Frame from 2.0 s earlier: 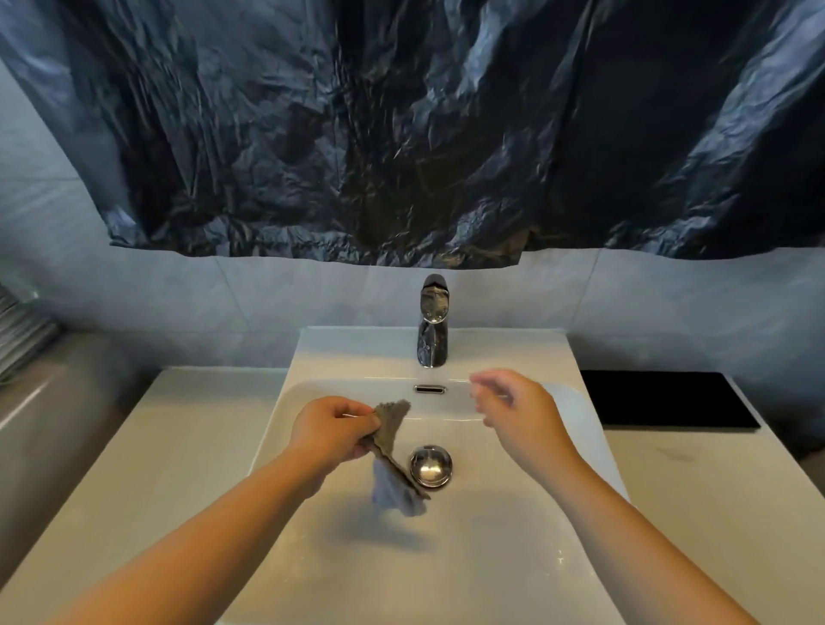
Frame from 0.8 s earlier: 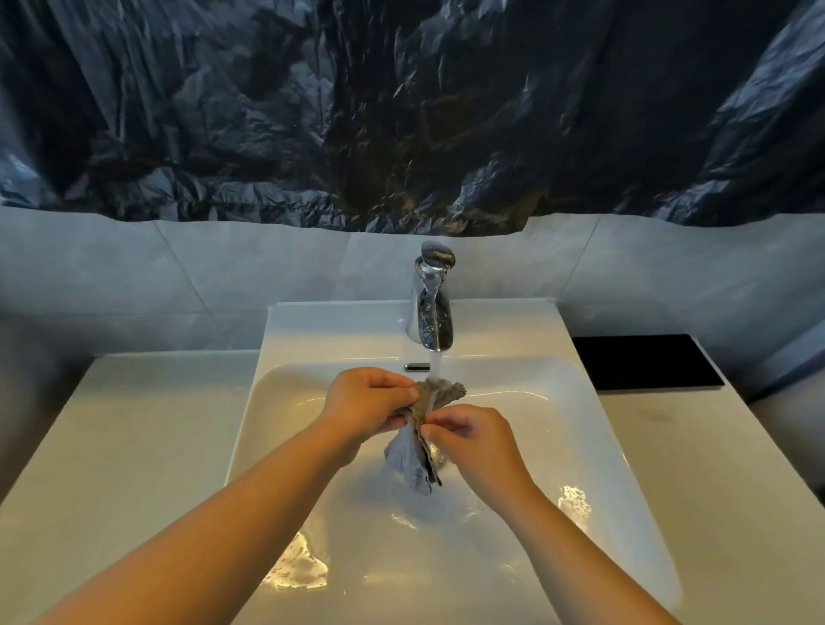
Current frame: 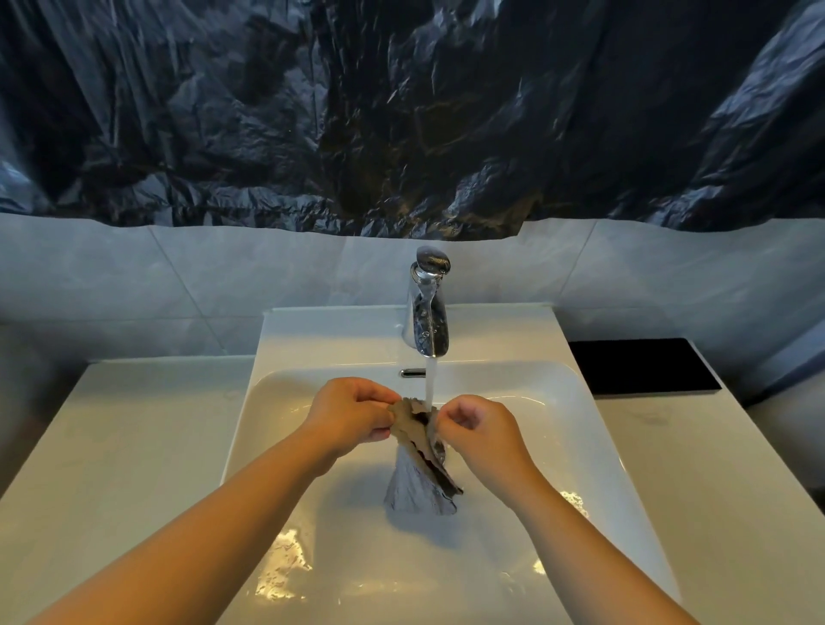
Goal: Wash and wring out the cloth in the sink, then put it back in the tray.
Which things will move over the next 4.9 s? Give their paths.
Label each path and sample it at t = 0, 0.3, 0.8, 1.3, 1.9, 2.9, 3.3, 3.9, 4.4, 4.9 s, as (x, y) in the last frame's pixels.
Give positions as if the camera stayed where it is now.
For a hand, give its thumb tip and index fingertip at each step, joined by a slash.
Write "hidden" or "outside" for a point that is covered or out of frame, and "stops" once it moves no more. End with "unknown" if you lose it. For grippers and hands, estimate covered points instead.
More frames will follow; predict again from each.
gray cloth: (420, 460) (408, 443) (425, 454) (435, 423) (437, 450) (430, 422) (437, 432) (433, 424) stops
left hand: (390, 415)/(398, 405) (345, 426)/(351, 424) (431, 428)/(439, 398) (417, 376)/(409, 394) (415, 441)/(399, 456) (396, 379)/(427, 416) (414, 391)/(437, 415) (404, 371)/(403, 393) (402, 385)/(428, 395) (397, 391)/(415, 409)
right hand: (439, 421)/(435, 429) (488, 386)/(473, 383) (480, 360)/(459, 361) (513, 359)/(506, 374) (458, 402)/(468, 416) (439, 378)/(435, 393) (450, 384)/(455, 410) (460, 383)/(442, 394) (435, 381)/(422, 398) (458, 369)/(448, 376)

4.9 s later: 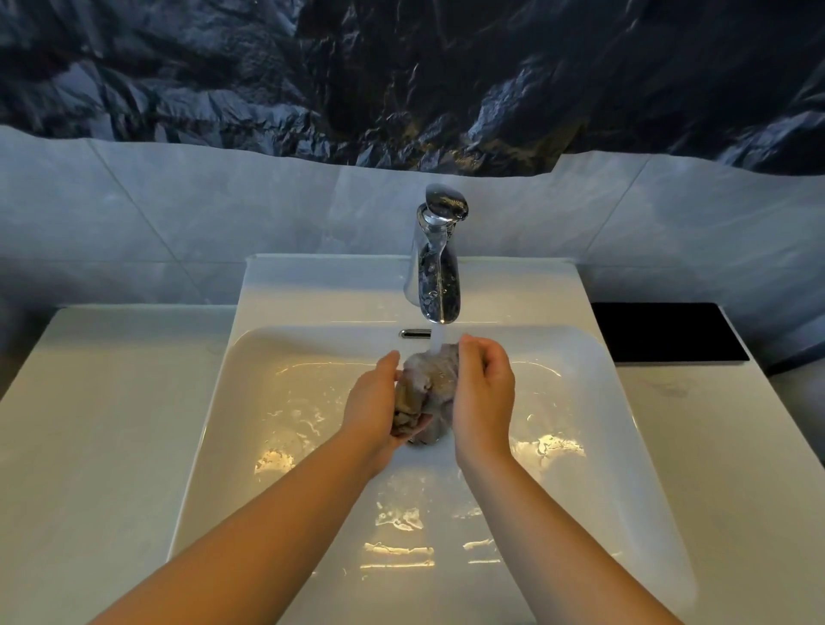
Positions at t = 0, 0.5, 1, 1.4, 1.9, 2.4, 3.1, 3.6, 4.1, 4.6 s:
gray cloth: (428, 393) (443, 414) (423, 402) (379, 418) (343, 439) (373, 457) (430, 547) (420, 537) (484, 483) (443, 475)
chrome faucet lever: (445, 204) (445, 204) (445, 204) (445, 204) (441, 222) stops
left hand: (396, 355)/(415, 375) (421, 358)/(442, 384) (400, 355)/(424, 388) (385, 361)/(366, 400) (342, 377)/(337, 411) (370, 417)/(373, 419) (401, 502)/(388, 468) (353, 465)/(371, 497) (365, 397)/(359, 414) (318, 409)/(340, 437)
right hand: (468, 335)/(456, 343) (445, 366)/(443, 397) (438, 360)/(436, 371) (484, 261)/(486, 209) (443, 280)/(441, 210) (424, 473)/(417, 454) (460, 458)/(447, 466) (496, 474)/(484, 490) (542, 393)/(540, 396) (585, 403)/(591, 409)

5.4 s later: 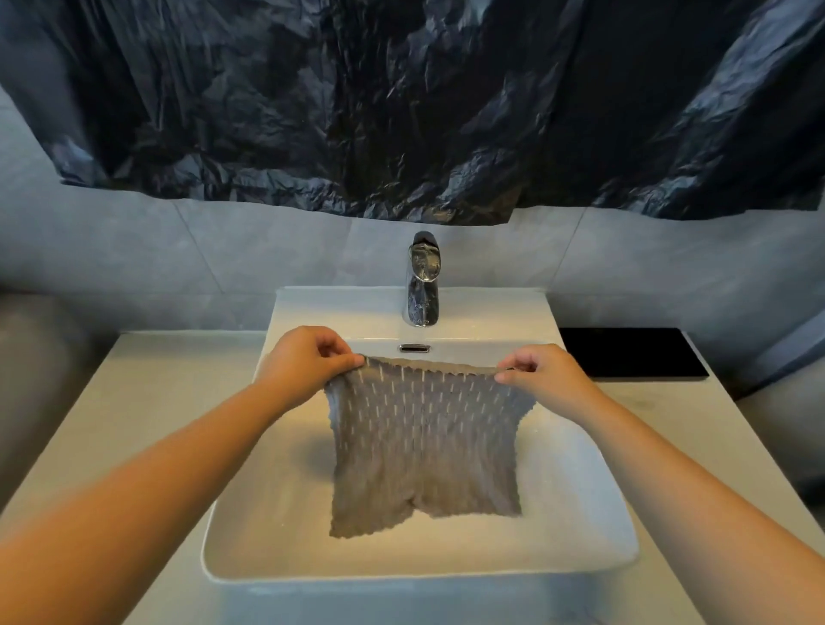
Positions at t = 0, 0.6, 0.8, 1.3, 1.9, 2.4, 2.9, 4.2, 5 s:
gray cloth: (427, 442) (425, 431) (425, 447) (425, 451) (424, 456) (426, 450) (409, 439) (397, 464) (374, 428)
left hand: (364, 357)/(352, 364) (367, 370)/(362, 374) (364, 431)/(355, 436) (378, 486)/(354, 491) (370, 413)/(365, 407) (359, 416)/(348, 423) (351, 431)/(354, 428) (378, 449)/(385, 446) (310, 407)/(315, 410)
right hand: (495, 376)/(495, 380) (502, 368)/(496, 369) (502, 434)/(495, 431) (504, 486)/(501, 495) (487, 408)/(488, 409) (505, 408)/(500, 403) (483, 452)/(457, 439) (405, 449)/(392, 434) (417, 401)/(421, 403)

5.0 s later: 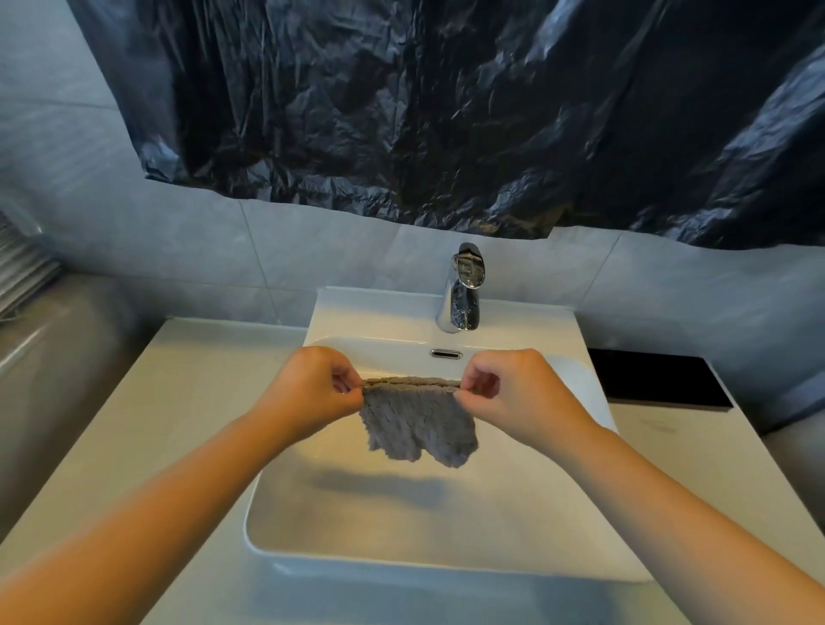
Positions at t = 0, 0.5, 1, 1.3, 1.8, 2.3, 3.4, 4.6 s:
gray cloth: (418, 419) (440, 422) (431, 408) (429, 422) (425, 404) (416, 433) (454, 403) (460, 391)
left hand: (358, 395)/(363, 398) (388, 408)/(398, 412) (417, 384)/(424, 388) (426, 382)/(417, 396) (402, 372)/(420, 379) (420, 410)/(413, 434) (456, 416)/(443, 391) (477, 419)/(457, 414)
right hand: (460, 397)/(465, 399) (481, 380)/(477, 390) (451, 394)/(442, 392) (446, 402)/(425, 402) (448, 385)/(421, 395) (425, 405)/(441, 404) (455, 368)/(460, 394) (477, 350)/(487, 381)

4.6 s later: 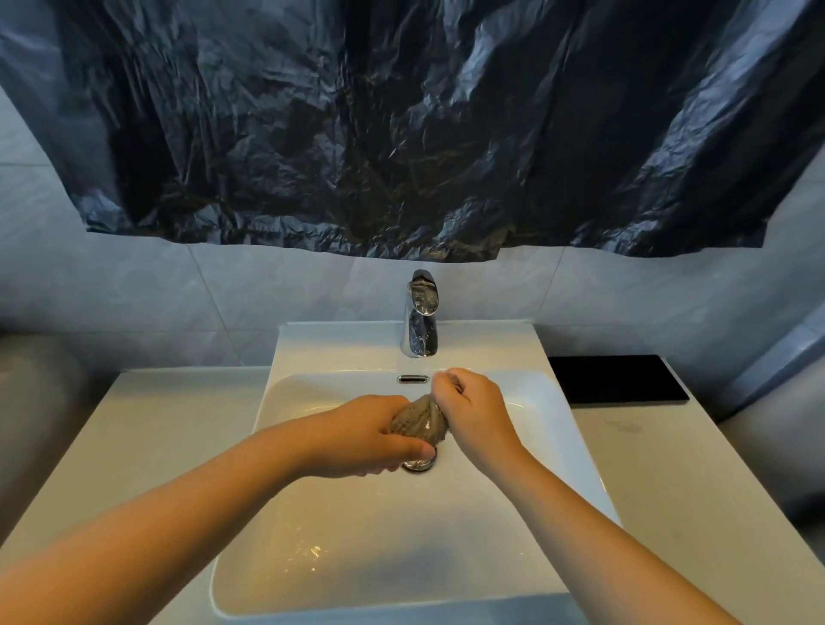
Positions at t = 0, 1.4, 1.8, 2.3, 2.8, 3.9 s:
gray cloth: (420, 420) (436, 438) (436, 442) (445, 460) (557, 450) (677, 376)
left hand: (437, 448)/(419, 444) (454, 473)/(428, 474) (438, 462)/(421, 440) (445, 477)/(443, 448) (535, 419)/(543, 443) (667, 379)/(659, 362)
right hand: (435, 377)/(447, 407) (453, 384)/(456, 434) (446, 413)/(452, 441) (459, 429)/(459, 456) (601, 465)/(604, 415) (697, 372)/(691, 379)

